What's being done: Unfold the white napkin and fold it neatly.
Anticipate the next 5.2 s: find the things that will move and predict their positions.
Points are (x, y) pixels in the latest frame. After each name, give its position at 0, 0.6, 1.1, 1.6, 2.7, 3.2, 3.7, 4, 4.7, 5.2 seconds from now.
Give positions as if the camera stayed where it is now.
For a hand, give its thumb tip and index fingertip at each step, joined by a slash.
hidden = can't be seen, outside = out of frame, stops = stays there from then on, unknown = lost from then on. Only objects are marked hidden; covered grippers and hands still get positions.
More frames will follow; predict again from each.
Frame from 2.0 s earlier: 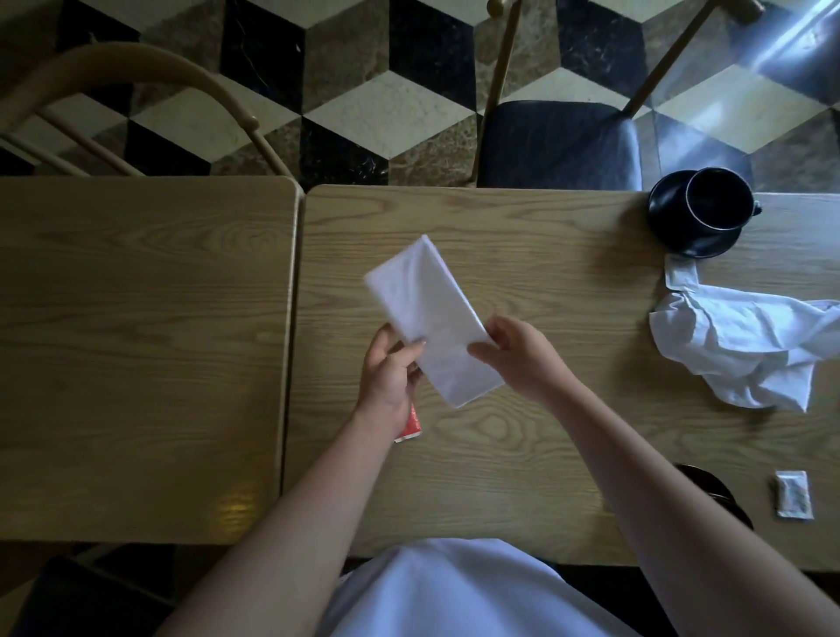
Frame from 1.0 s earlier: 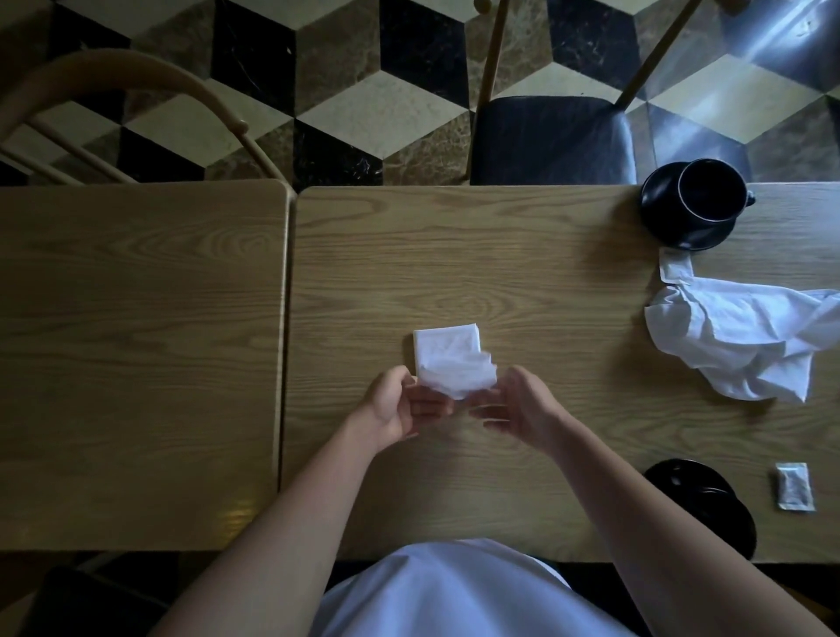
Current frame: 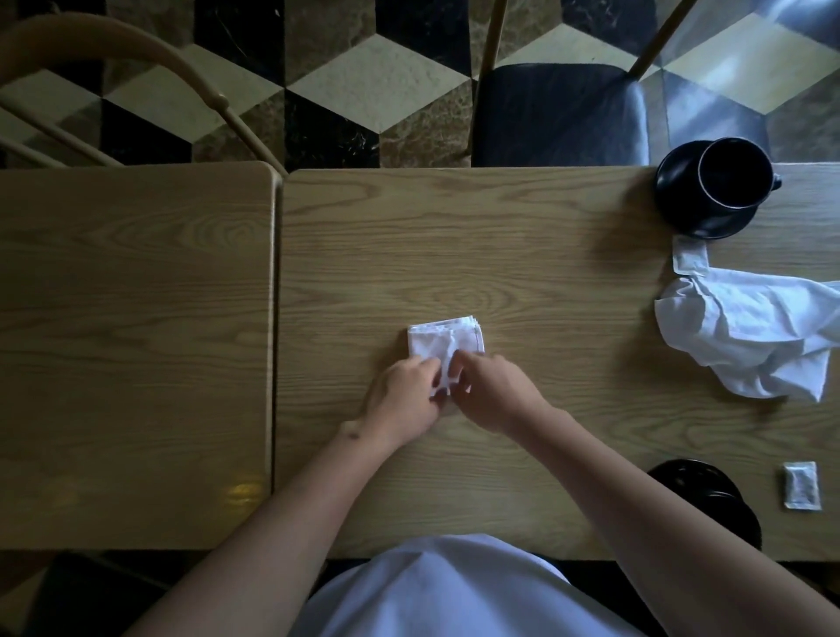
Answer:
white cloth napkin: (446, 349) (446, 356) (450, 353) (503, 429) (556, 503) (565, 496) stops
white cloth napkin: (748, 328) (748, 328) (748, 328) (748, 328) (748, 328) (755, 317) (776, 318) outside (427, 363) (429, 332)
left hand: (443, 388)/(434, 384) (426, 393)/(426, 384) (434, 359)/(415, 360) (475, 444)/(473, 433) (553, 492)/(524, 468) (754, 360)/(759, 377) (796, 299)/(805, 322) outside unknown
right hand: (453, 383)/(452, 377) (476, 388)/(470, 382) (462, 358)/(486, 371) (516, 458)/(525, 470) (609, 512)/(620, 524) (808, 345)/(808, 371) outside outside (609, 318)/(623, 366) (705, 227)/(679, 252)

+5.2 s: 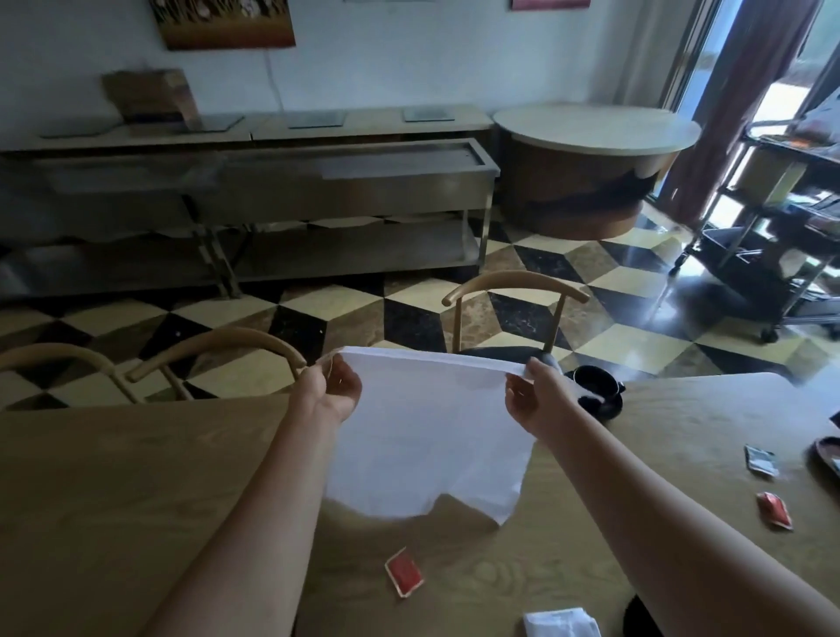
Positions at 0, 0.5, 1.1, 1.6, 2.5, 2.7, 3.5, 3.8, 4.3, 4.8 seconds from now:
white cloth napkin: (428, 431) (443, 344) (434, 502) (430, 492) (431, 468) (431, 472) (430, 461) (430, 465) (431, 471) (432, 464)
left hand: (339, 355)/(340, 352) (335, 302)/(329, 301) (323, 593)/(322, 600) (316, 549)/(312, 543) (339, 436)/(339, 438) (341, 436)/(339, 439) (408, 475)/(410, 471) (417, 512)/(423, 501) (342, 512)/(347, 517) (399, 503)/(408, 506)
right hand: (524, 364)/(517, 371) (549, 295)/(541, 306) (540, 576)/(544, 571) (559, 534)/(561, 523) (509, 419)/(518, 428) (508, 422)/(515, 430) (456, 472)/(448, 472) (427, 517)/(418, 511) (508, 516)/(494, 514) (511, 442)/(507, 439)

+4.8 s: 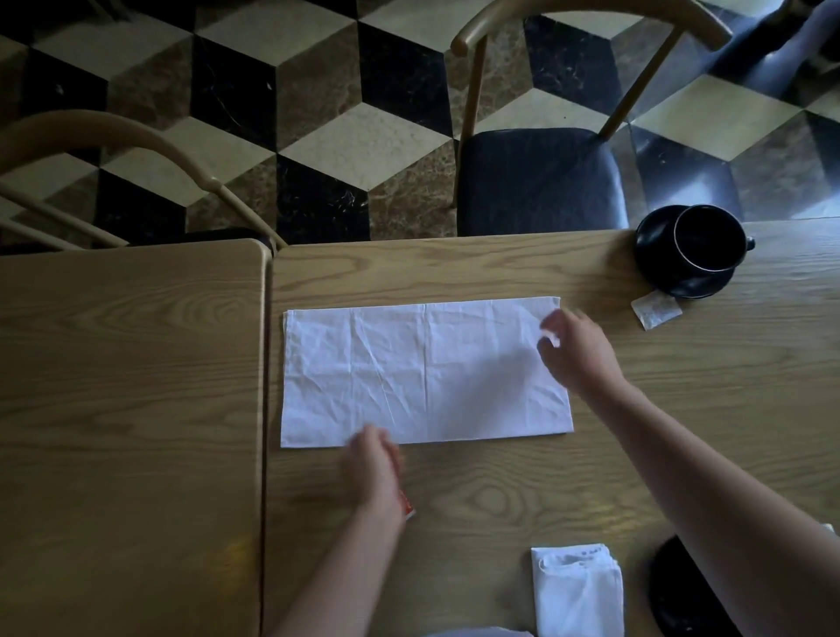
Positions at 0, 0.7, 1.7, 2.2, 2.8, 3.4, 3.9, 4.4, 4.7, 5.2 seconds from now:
white cloth napkin: (427, 373) (434, 389) (420, 440) (407, 442) (424, 493) (412, 400) (418, 377) stops
left hand: (380, 430)/(392, 439) (455, 430)/(473, 422) (267, 307)/(264, 304) (271, 470)/(277, 465) (375, 614)/(369, 580) (337, 367)/(338, 370) (352, 326)/(347, 334) (400, 454)/(410, 447) (396, 465)/(403, 456) (367, 455)/(362, 457)
right hand: (549, 343)/(543, 333) (506, 342)/(528, 349) (558, 314)/(576, 336) (525, 477)/(536, 487) (516, 590)/(514, 570) (481, 365)/(489, 382) (474, 318)/(486, 334) (432, 439)/(419, 434) (417, 457)/(417, 458) (477, 435)/(471, 440)

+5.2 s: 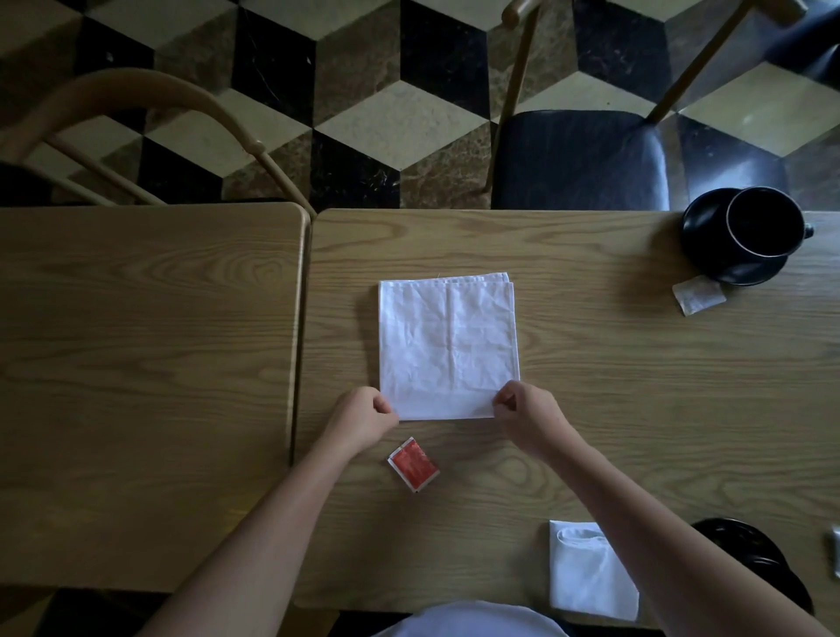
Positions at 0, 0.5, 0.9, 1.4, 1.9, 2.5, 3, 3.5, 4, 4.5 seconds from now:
white cloth napkin: (449, 347) (451, 352) (453, 417) (452, 431) (453, 402) (451, 397) (450, 395) (450, 397) (449, 398) (436, 373)
left hand: (393, 418)/(389, 419) (393, 401)/(386, 410) (387, 472)/(382, 475) (379, 467)/(379, 463) (383, 382)/(380, 383) (385, 379)/(381, 370) (428, 451)/(437, 443) (390, 416)/(385, 425) (481, 450)/(485, 451) (461, 414)/(456, 419)
right hand: (503, 407)/(497, 412) (515, 402)/(527, 420) (522, 471)/(525, 481) (526, 461)/(526, 461) (517, 380)/(536, 398) (510, 366)/(526, 354) (446, 451)/(435, 444) (501, 436)/(493, 430) (485, 372)/(486, 351) (463, 375)/(469, 366)

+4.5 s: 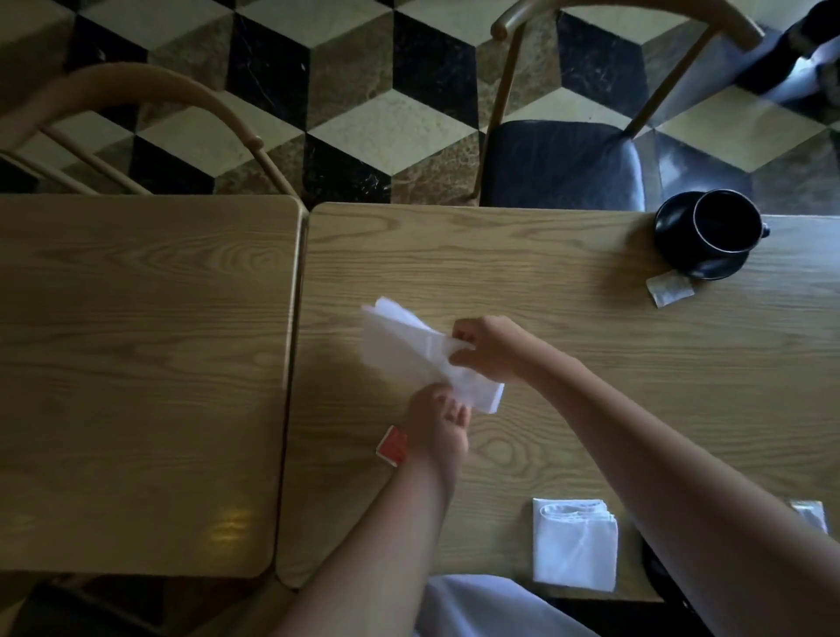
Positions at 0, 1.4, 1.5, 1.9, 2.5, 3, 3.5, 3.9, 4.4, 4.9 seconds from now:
white cloth napkin: (428, 355) (455, 381) (455, 381) (452, 376) (452, 378) (462, 382) (542, 455) (631, 484) outside (819, 250)
left hand: (451, 395)/(446, 396) (434, 369)/(430, 373) (433, 366)/(422, 373) (430, 393)/(429, 391) (436, 413)/(436, 399) (448, 372)/(443, 380) (532, 410)/(508, 421) (587, 417)/(585, 422) (820, 385)/(823, 372) (804, 281)/(806, 277)
right hand: (454, 356)/(458, 348) (485, 347)/(479, 358) (482, 348)/(477, 356) (462, 406)/(457, 395) (473, 416)/(468, 403) (471, 387)/(477, 403) (572, 429)/(555, 448) (708, 449)/(690, 510) outside outside/(832, 242)

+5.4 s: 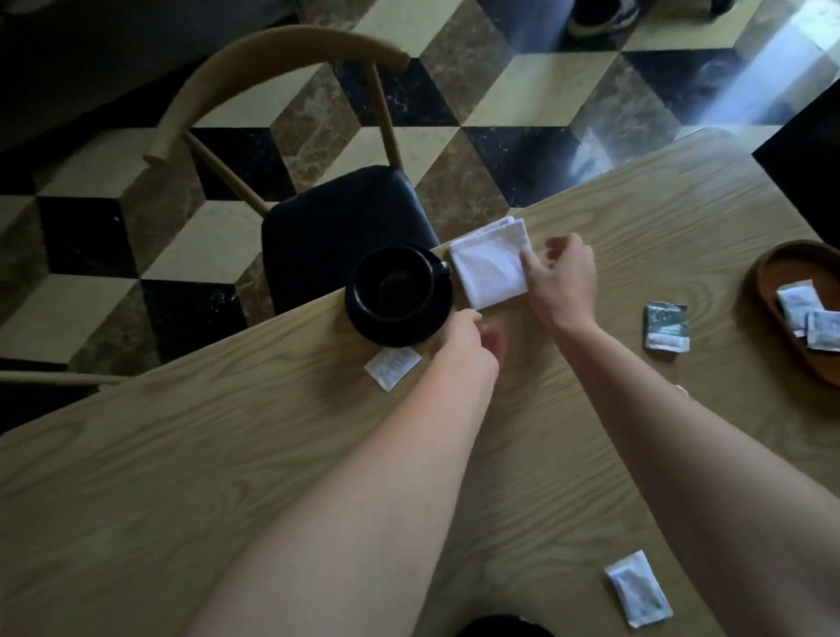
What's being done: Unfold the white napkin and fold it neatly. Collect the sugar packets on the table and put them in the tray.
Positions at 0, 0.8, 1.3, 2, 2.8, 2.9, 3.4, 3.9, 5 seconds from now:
red sugar packet: outside outside outside (304, 489) (393, 522) (420, 530) (486, 526) (520, 527) (516, 438)
white sugar packet: (392, 365) (392, 365) (392, 365) (397, 359) (431, 533) (459, 543) (520, 546) (548, 553) (540, 452)
white sugar packet: (639, 588) (639, 588) (639, 588) (639, 588) (639, 588) (639, 588) (630, 583) (595, 571) (561, 462)
left hand: (484, 313)/(482, 312) outside outside (301, 485)/(294, 487) (428, 544)/(427, 521) (454, 554)/(450, 531) (517, 561)/(513, 534) (543, 575)/(545, 541) (555, 469)/(546, 443)
right hand: (525, 252)/(545, 249) outside outside (406, 365)/(424, 370) (434, 533)/(440, 537) (476, 534)/(480, 542) (629, 589)/(656, 596) (592, 575)/(600, 569) (657, 412)/(661, 416)

